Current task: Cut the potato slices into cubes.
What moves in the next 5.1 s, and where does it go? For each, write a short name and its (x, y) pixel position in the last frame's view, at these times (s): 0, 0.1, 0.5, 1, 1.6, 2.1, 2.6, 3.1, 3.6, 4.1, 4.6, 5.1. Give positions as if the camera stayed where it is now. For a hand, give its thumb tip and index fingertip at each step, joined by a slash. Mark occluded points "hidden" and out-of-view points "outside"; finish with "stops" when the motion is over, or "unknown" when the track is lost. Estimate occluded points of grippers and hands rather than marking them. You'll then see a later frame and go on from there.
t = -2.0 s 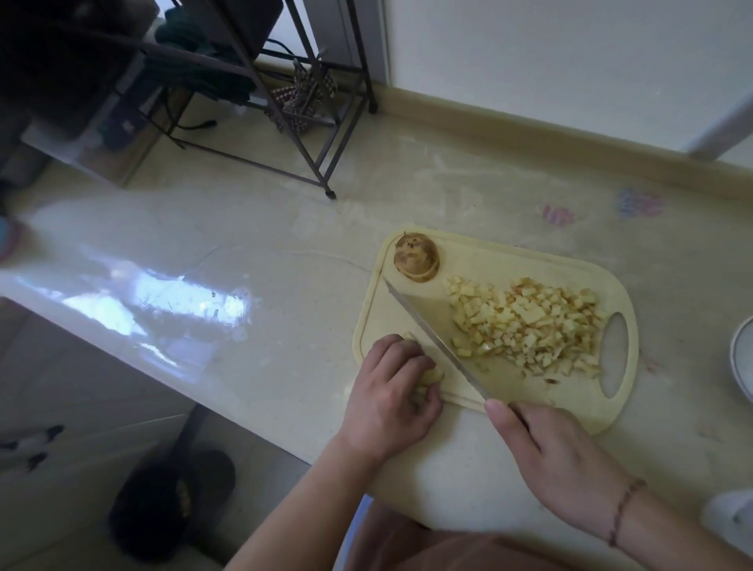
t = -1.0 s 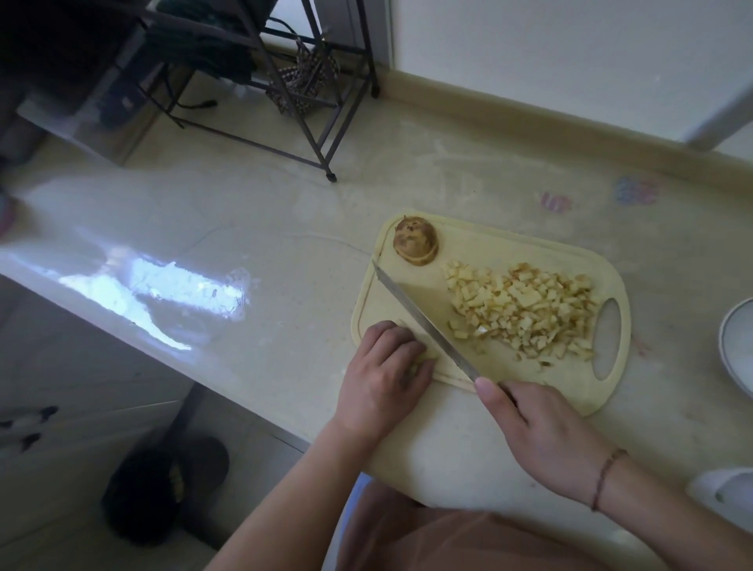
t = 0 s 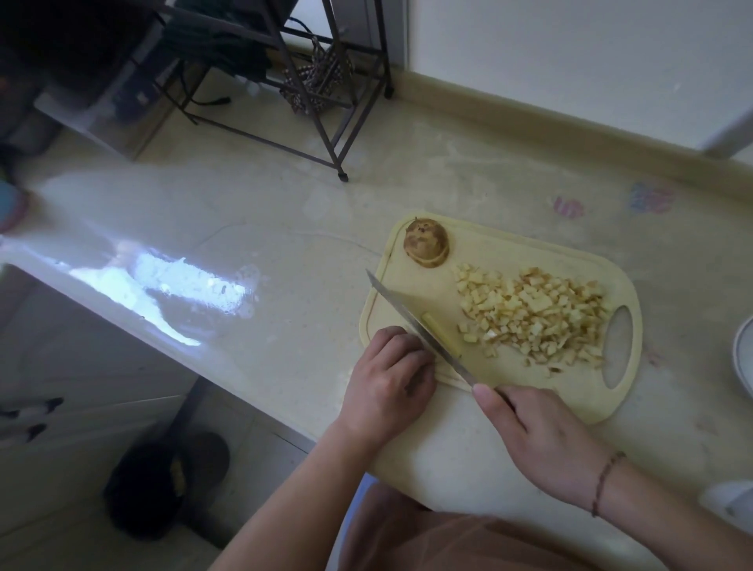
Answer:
cleaver with brown wooden handle: (437, 346) (436, 347) (442, 364) (435, 349) (417, 351) (422, 343) (439, 373) (457, 402) (461, 398) (467, 394) (467, 395) (489, 422)
left hand: (426, 358)/(424, 354) (425, 359)/(422, 356) (423, 359)/(422, 355) (422, 360)/(419, 358) (414, 359)/(414, 355) (418, 356)/(416, 356) (374, 346)/(378, 340) (425, 351)/(430, 342) (437, 339)/(445, 325) (438, 325)/(441, 324) (440, 306)/(433, 309) (458, 324)/(454, 320)
right hand: (479, 385)/(516, 431) (478, 394)/(514, 433) (489, 410)/(530, 449) (478, 386)/(516, 430) (454, 388)/(494, 431) (459, 380)/(497, 419) (478, 420)/(509, 448) (488, 455)/(506, 445) (506, 460)/(511, 446) (512, 451)/(521, 446) (516, 462)/(524, 453) (562, 511)/(579, 498)

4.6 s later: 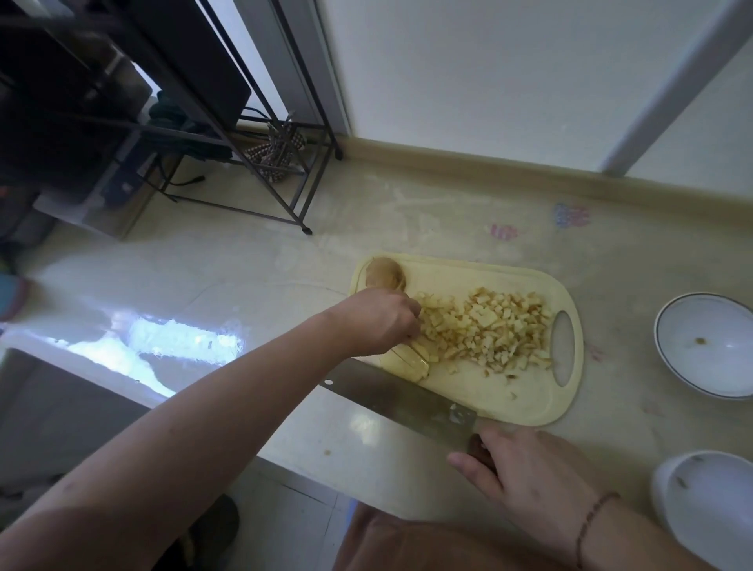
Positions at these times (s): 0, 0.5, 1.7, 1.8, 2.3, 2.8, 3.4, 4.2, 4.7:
cleaver with brown wooden handle: (424, 409) (442, 429) (501, 415) (504, 408) (441, 381) (424, 375) (423, 368) stops
pale yellow potato slices: (409, 358) (407, 365) (403, 362) (403, 362) (396, 357) (394, 357) (397, 351) (402, 357) (402, 358)
left hand: (403, 332)/(396, 336) (417, 347)/(417, 344) (400, 382)/(410, 334) (401, 383)/(408, 334) (407, 375)/(386, 336) (410, 365)/(382, 335) (413, 362)/(382, 325) (406, 356)/(398, 335) (402, 361)/(393, 345)
right hand: (462, 460)/(483, 455) (497, 495)/(529, 487) (541, 450)/(576, 491) (544, 443)/(575, 488) (464, 421)/(488, 464) (444, 405)/(470, 446) (452, 400)/(483, 448) (456, 397)/(475, 441) (464, 400)/(491, 447)

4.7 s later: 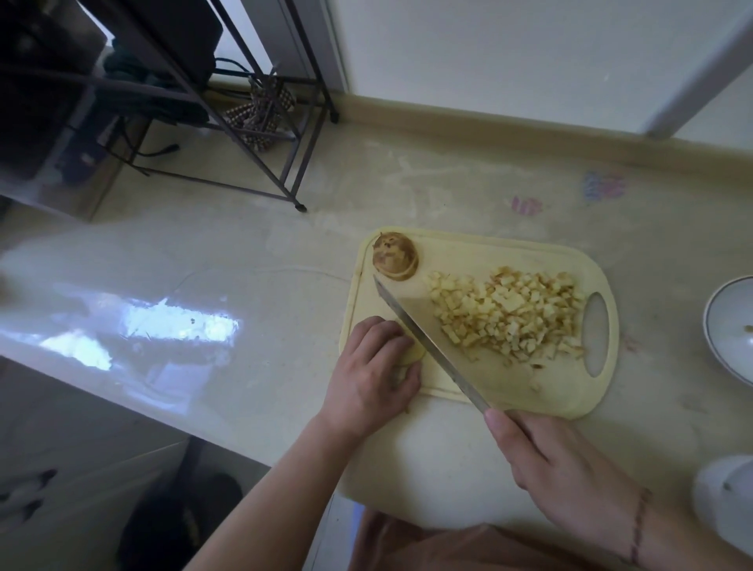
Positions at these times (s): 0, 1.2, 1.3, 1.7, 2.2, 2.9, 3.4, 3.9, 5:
cleaver with brown wooden handle: (451, 371) (437, 374) (436, 376) (435, 380) (434, 360) (414, 374) (424, 363) (415, 393) (408, 381)
pale yellow potato slices: (413, 352) (406, 358) (406, 359) (406, 361) (394, 374) (425, 339) (432, 341) (425, 343) (409, 342)
left hand: (413, 355)/(403, 337) (409, 357)/(400, 347) (407, 356)/(404, 347) (409, 354)/(404, 345) (404, 360)/(396, 357) (399, 358)/(397, 355) (395, 359)/(390, 360) (387, 361)/(387, 359) (378, 364)/(374, 364)
right hand: (500, 416)/(523, 458) (480, 418)/(509, 460) (480, 423)/(508, 465) (476, 426)/(507, 469) (470, 405)/(501, 450) (450, 418)/(484, 460) (456, 407)/(493, 448) (456, 444)/(491, 477) (442, 429)/(482, 460)

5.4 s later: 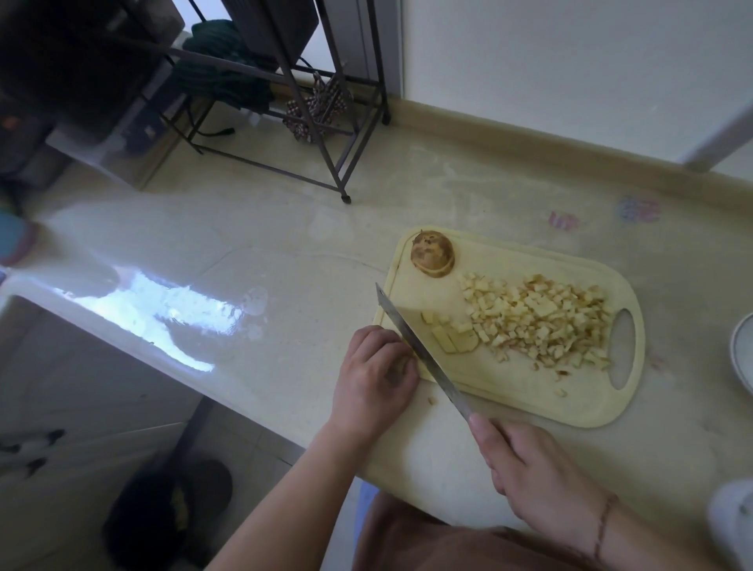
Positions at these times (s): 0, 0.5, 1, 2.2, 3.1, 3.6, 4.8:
cleaver with brown wooden handle: (438, 373) (444, 358) (419, 401) (445, 423) (509, 386) (582, 369) (609, 331)
pale yellow potato slices: (444, 337) (454, 333) (424, 347) (440, 352) (488, 316) hidden hidden
left hand: (408, 355)/(407, 351) (408, 352)/(405, 350) (369, 339)/(357, 330) (353, 354)/(337, 327) (378, 340)/(360, 319) (431, 276)/(435, 268) (528, 271)/(535, 285)
right hand: (474, 418)/(504, 465) (477, 393)/(504, 439) (455, 478)/(461, 454) (494, 531)/(483, 436) (528, 451)/(533, 461) (634, 390)/(637, 458) (661, 356)/(661, 410)

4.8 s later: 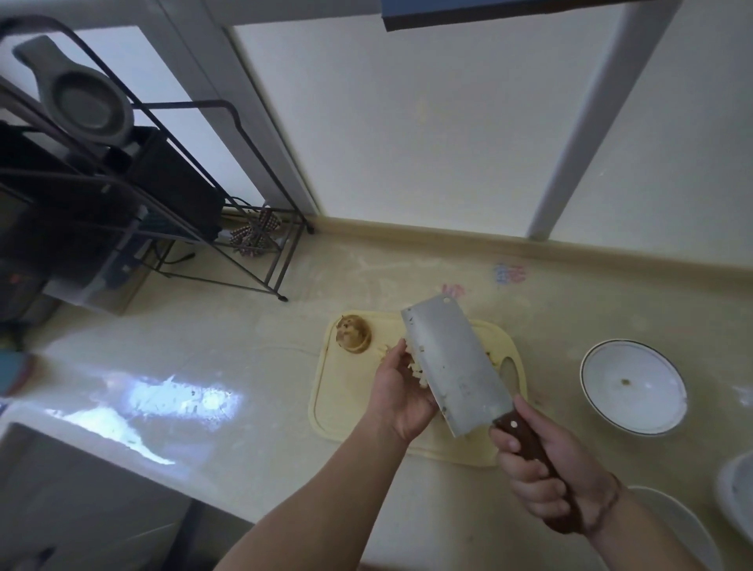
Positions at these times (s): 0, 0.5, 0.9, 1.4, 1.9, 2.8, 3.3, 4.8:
cleaver with brown wooden handle: (466, 384) (494, 370) (506, 389) (491, 402) (455, 439) (448, 445) (447, 447) (444, 415)
stack of round potato slices with skin: (355, 345) (355, 345) (355, 345) (355, 345) (355, 345) (357, 339) (361, 356) (353, 382)
left hand: (416, 341)/(423, 351) (413, 336)/(430, 341) (438, 374)/(445, 355) (404, 353)/(402, 319) (456, 432)/(459, 413) (356, 357)/(353, 323) (360, 374)/(370, 344) (355, 401)/(356, 362)
right hand: (506, 398)/(505, 443) (530, 390)/(529, 437) (546, 407)/(552, 465) (509, 465)/(540, 502) (455, 500)/(484, 468) (450, 492)/(488, 511) (449, 492)/(491, 519) (460, 478)/(488, 496)

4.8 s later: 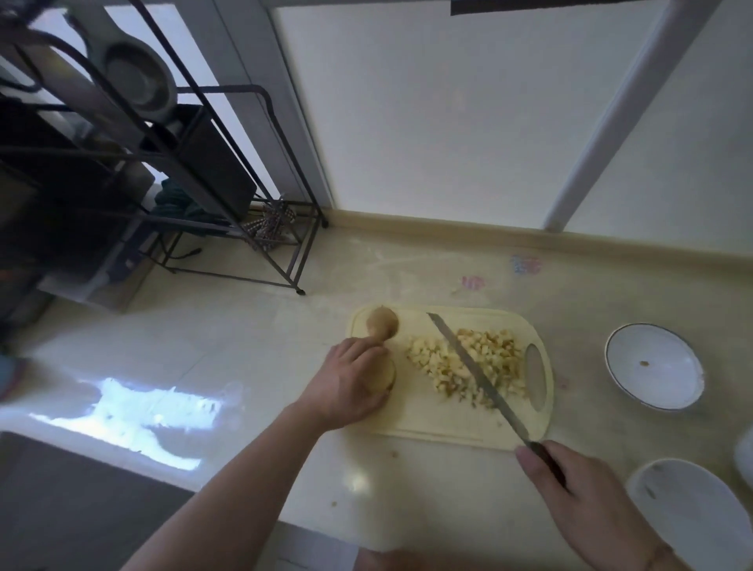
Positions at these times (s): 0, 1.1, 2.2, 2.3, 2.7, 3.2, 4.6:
cleaver with brown wooden handle: (493, 396) (423, 402) (414, 397) (414, 397) (414, 404) (406, 396) (408, 405)
stack of round potato slices with skin: (379, 373) (391, 407) (389, 406) (391, 406) (389, 407) stops
left hand: (385, 392)/(382, 353) (398, 405)/(394, 388) (396, 401)/(391, 389) (396, 401)/(391, 389) (394, 401)/(388, 392) (394, 402)/(390, 391) (391, 405)/(383, 402)
right hand: (524, 453)/(540, 473) (452, 423)/(486, 468) (439, 417)/(471, 463) (442, 416)/(480, 460) (447, 426)/(482, 464) (433, 419)/(471, 462) (436, 428)/(479, 471)

